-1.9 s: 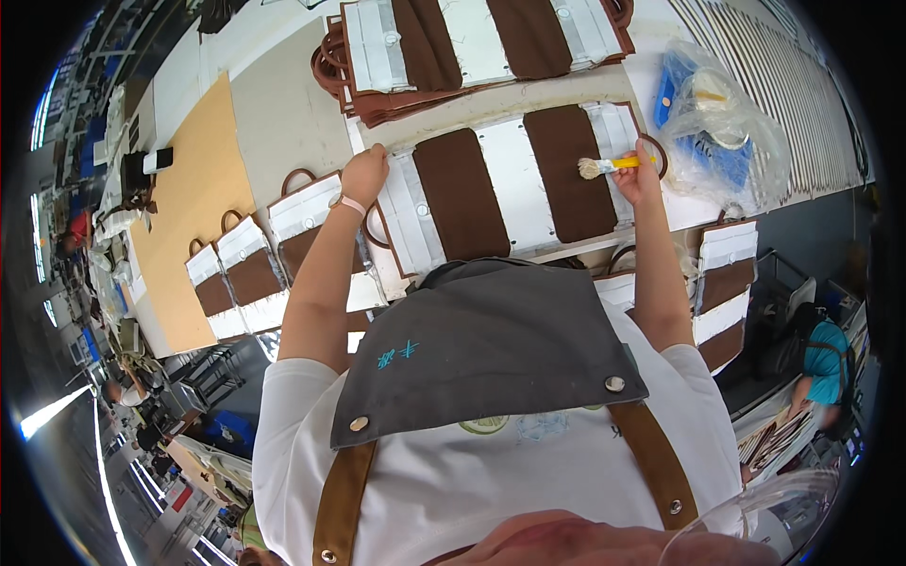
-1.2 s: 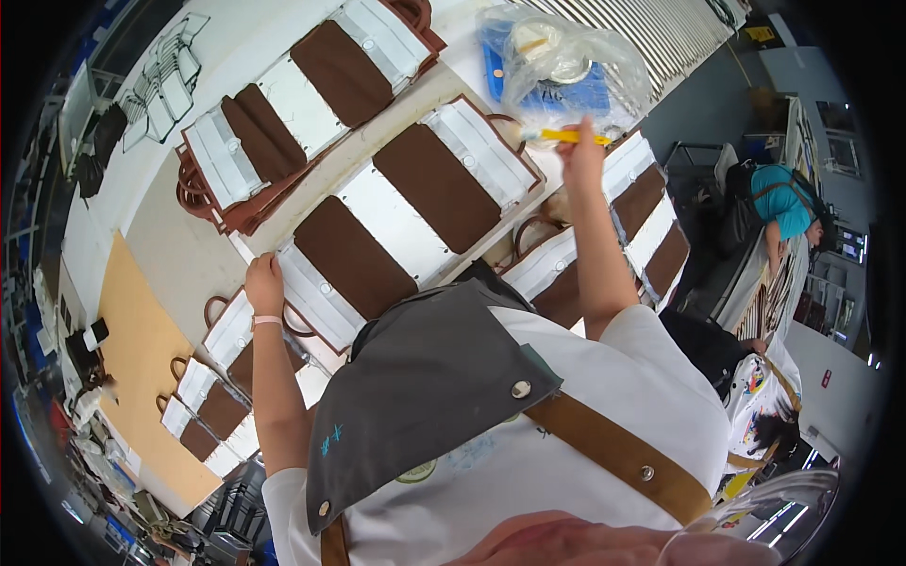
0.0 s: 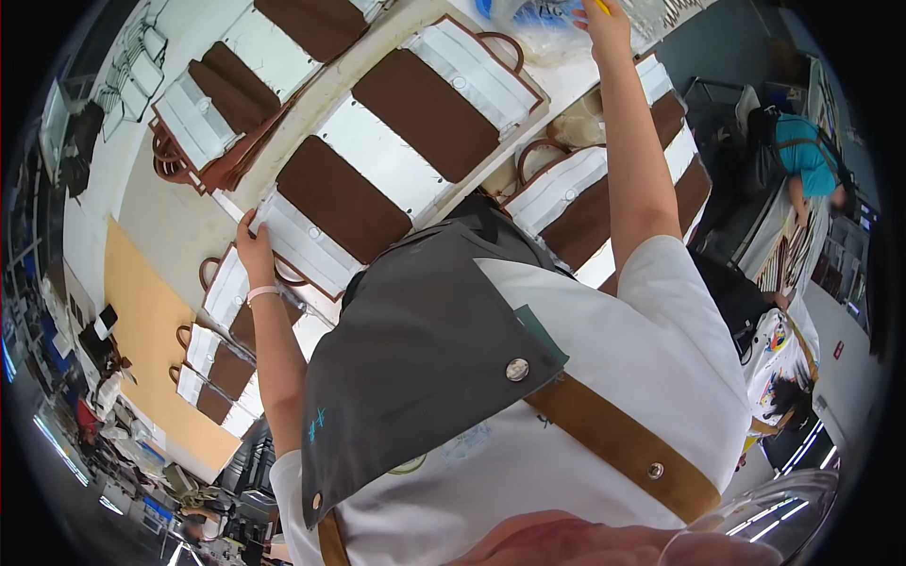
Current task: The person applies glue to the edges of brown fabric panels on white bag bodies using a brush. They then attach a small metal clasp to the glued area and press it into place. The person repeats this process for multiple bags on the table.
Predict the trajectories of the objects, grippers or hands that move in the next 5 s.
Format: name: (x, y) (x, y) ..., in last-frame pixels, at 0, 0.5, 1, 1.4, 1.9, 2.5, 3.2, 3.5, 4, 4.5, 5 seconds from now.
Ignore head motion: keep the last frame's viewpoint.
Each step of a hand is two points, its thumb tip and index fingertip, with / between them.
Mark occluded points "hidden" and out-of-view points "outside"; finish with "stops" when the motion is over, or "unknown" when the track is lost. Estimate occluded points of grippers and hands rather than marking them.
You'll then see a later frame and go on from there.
left hand: (263, 226)/(255, 213) (259, 231)/(250, 216) (258, 228)/(251, 214) (258, 230)/(246, 216) (264, 236)/(245, 225) (278, 202)/(260, 183) (310, 242)/(312, 228) (374, 240)/(380, 229) (365, 252)/(371, 241) (381, 255)/(386, 246) (448, 254)/(450, 226)
right hand: outside outside outside outside (542, 142)/(538, 142) (536, 226)/(528, 222) (509, 271)/(498, 261) (507, 211)/(513, 208) (480, 255)/(473, 243) (452, 194)/(447, 186) (440, 240)/(441, 248)

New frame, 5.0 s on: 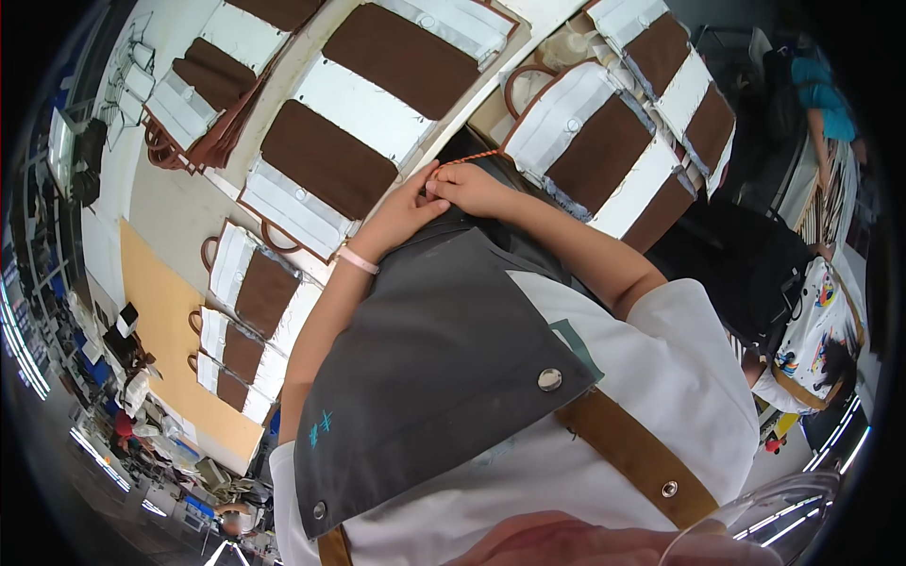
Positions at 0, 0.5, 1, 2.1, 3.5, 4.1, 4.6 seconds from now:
metal thread snips with orange cord: (488, 154) (480, 141) (487, 141) (533, 165) (515, 144) (432, 130) (393, 131)
white and brown bag body with handles: (606, 158) (606, 158) (606, 158) (606, 158) (631, 169) (623, 143) (601, 141)
left hand: (438, 198)/(440, 169) (401, 196)/(412, 204) (348, 214)/(362, 221) (539, 122)/(547, 135) (506, 152)/(513, 157) (429, 149)/(433, 148) (401, 147)/(409, 143)
right hand: (431, 186)/(435, 196) (495, 109)/(489, 116) (508, 111)/(501, 118) (523, 154)/(523, 168) (637, 116)/(639, 131) (529, 89)/(545, 99) (496, 96)/(505, 124)

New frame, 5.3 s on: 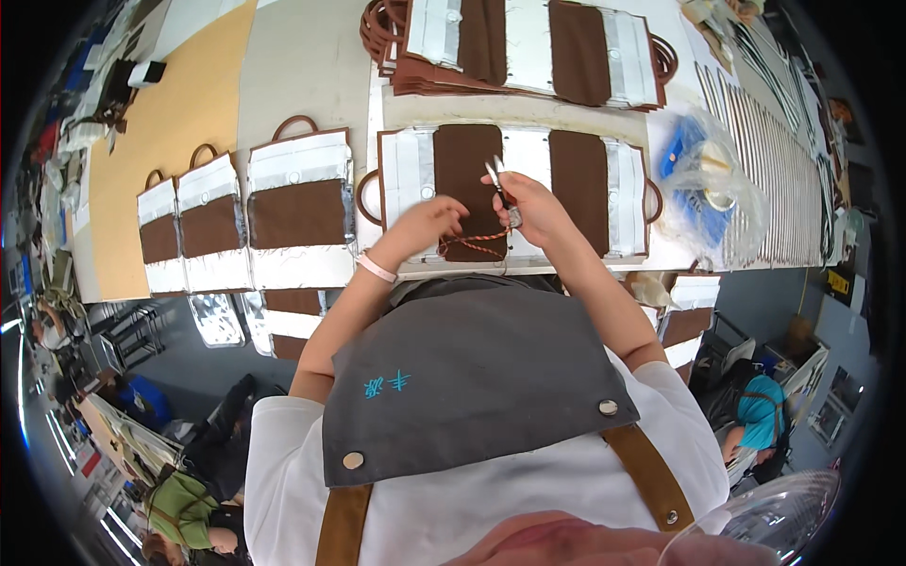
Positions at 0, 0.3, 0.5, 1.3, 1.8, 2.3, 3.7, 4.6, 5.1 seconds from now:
metal thread snips with orange cord: (503, 190) (445, 151) (428, 143) (478, 199) (465, 216) (463, 223) (486, 223) (425, 138) (421, 144)
left hand: (456, 217)/(464, 216) (396, 150)/(386, 128) (386, 144)/(377, 126) (475, 192)/(479, 197) (450, 193)/(458, 193) (447, 199)/(454, 200) (462, 202)/(470, 204) (393, 138)/(386, 127) (405, 142)/(397, 132)
right hand: (504, 175)/(486, 181) (440, 160)/(453, 161) (425, 155)/(437, 149) (488, 201)/(490, 195) (591, 296)/(591, 296) (615, 288)/(614, 289) (593, 274)/(592, 269) (423, 150)/(438, 148) (419, 151)/(437, 152)

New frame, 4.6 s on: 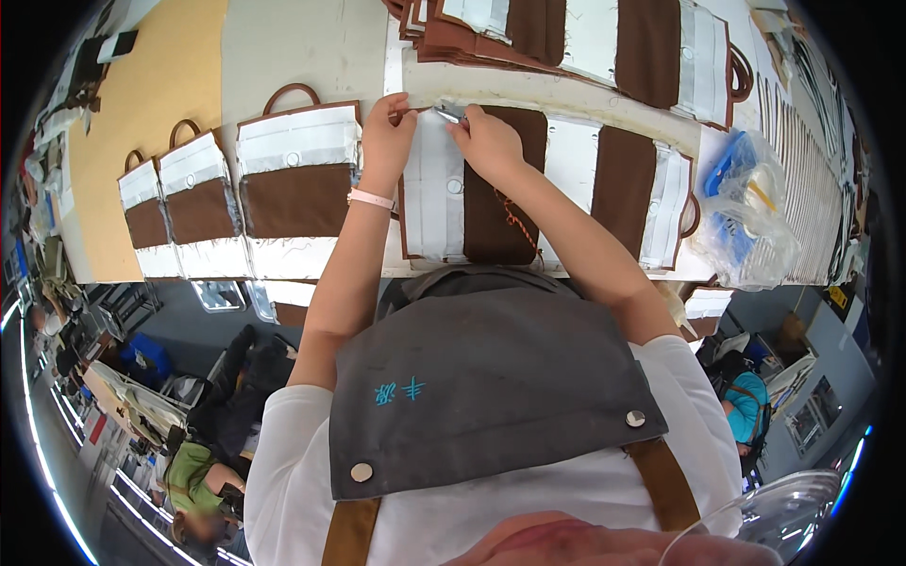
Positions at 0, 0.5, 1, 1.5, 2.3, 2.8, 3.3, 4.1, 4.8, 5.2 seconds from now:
left hand: (414, 111)/(405, 95) (429, 116)/(418, 101) (429, 117)/(420, 106) stops

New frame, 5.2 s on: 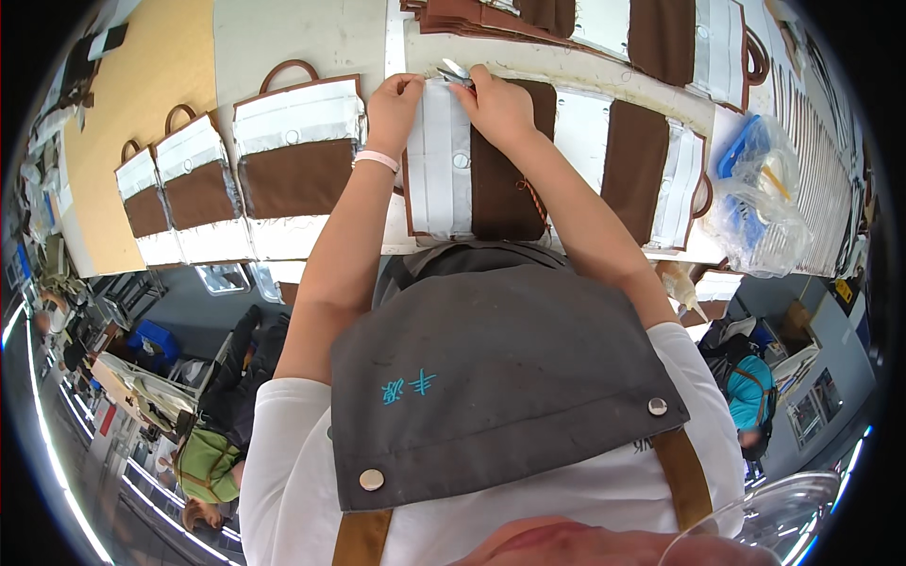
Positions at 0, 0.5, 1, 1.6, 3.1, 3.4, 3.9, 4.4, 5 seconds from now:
right hand: (453, 90)/(475, 86) (444, 96)/(466, 92) (444, 90)/(470, 93) (448, 95)/(472, 96) (445, 92)/(469, 88) (458, 68)/(479, 74) (448, 94)/(471, 91) stops

